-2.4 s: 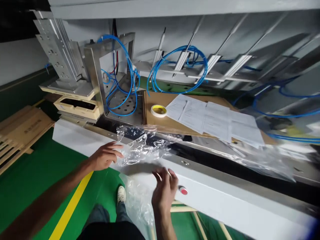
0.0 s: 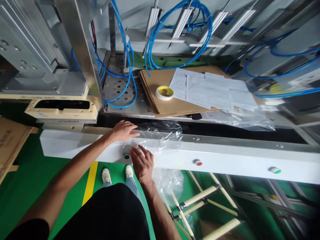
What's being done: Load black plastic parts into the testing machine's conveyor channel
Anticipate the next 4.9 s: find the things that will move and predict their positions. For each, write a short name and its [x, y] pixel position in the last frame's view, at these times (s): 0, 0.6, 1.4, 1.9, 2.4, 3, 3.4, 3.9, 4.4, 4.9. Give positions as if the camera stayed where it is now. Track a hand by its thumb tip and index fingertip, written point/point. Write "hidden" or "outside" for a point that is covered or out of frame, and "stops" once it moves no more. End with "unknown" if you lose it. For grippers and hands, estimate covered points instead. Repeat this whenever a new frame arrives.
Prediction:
clear plastic bag: [156, 141] [157, 141] [159, 150] [159, 151] [160, 151] [160, 151] [153, 146] [158, 150] stops
long black plastic part: [62, 105] [62, 105] [62, 105] [62, 105] [62, 105] [62, 105] [62, 105] [62, 105] [64, 103] [108, 167]
left hand: [138, 134]/[136, 128] [137, 134]/[137, 126] [160, 142]/[167, 139] [161, 142]/[166, 136] [162, 141]/[168, 136] [163, 139]/[168, 133] [161, 138]/[163, 126] [75, 148]/[78, 146] [80, 171]/[86, 169] [96, 170]/[95, 152]
right hand: [131, 154]/[129, 149] [167, 153]/[174, 150] [178, 165]/[175, 163] [175, 169]/[183, 163] [160, 176]/[154, 170] [143, 178]/[138, 170] [159, 153]/[170, 144] [82, 121]/[79, 113] [64, 106]/[65, 99] [99, 174]/[95, 160]

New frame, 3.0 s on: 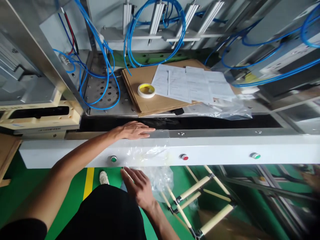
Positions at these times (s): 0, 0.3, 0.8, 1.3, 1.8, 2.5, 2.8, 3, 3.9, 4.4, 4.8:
clear plastic bag: [147, 148] [140, 144] [144, 147] [144, 147] [144, 147] [144, 147] [144, 147] [144, 147] [144, 153] [143, 141] [137, 139]
long black plastic part: [39, 113] [39, 113] [39, 113] [42, 109] [89, 171] [140, 137] [144, 139] [146, 139] [143, 140] [142, 141] [136, 138]
left hand: [148, 136]/[154, 130] [145, 136]/[147, 123] [57, 155]/[61, 153] [68, 178]/[75, 175] [79, 176]/[75, 157] [125, 144]/[122, 134] [130, 144]/[128, 133] [130, 144]/[130, 133] [124, 153]/[127, 152] [121, 137]/[120, 140] [121, 137]/[118, 134]
right hand: [129, 178]/[122, 170] [144, 151]/[154, 140] [61, 126]/[58, 119] [44, 112]/[44, 104] [82, 180]/[76, 165] [144, 154]/[148, 138] [151, 156]/[149, 147] [151, 157]/[151, 150] [156, 159]/[156, 150] [166, 140]/[161, 134] [152, 139]/[149, 130]

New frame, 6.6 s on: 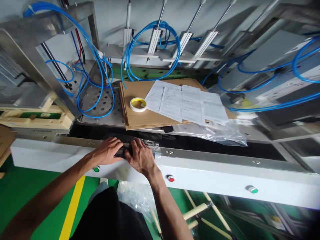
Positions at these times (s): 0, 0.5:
right hand: [127, 148]/[129, 146] [124, 161]/[129, 147]

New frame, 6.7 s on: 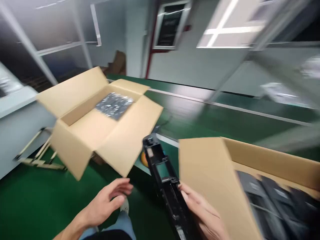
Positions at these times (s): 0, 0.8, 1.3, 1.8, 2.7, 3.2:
long black plastic part: [167, 187] outside outside outside outside outside
left hand: [123, 196]/[129, 182] outside outside outside outside outside
right hand: [179, 190]/[164, 182] outside unknown

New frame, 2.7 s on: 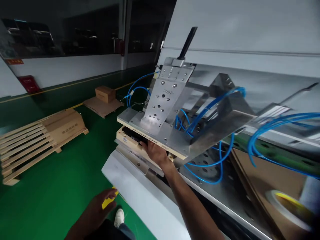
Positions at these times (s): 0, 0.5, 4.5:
left hand: [114, 200]/[115, 191] [128, 147]/[131, 145] outside

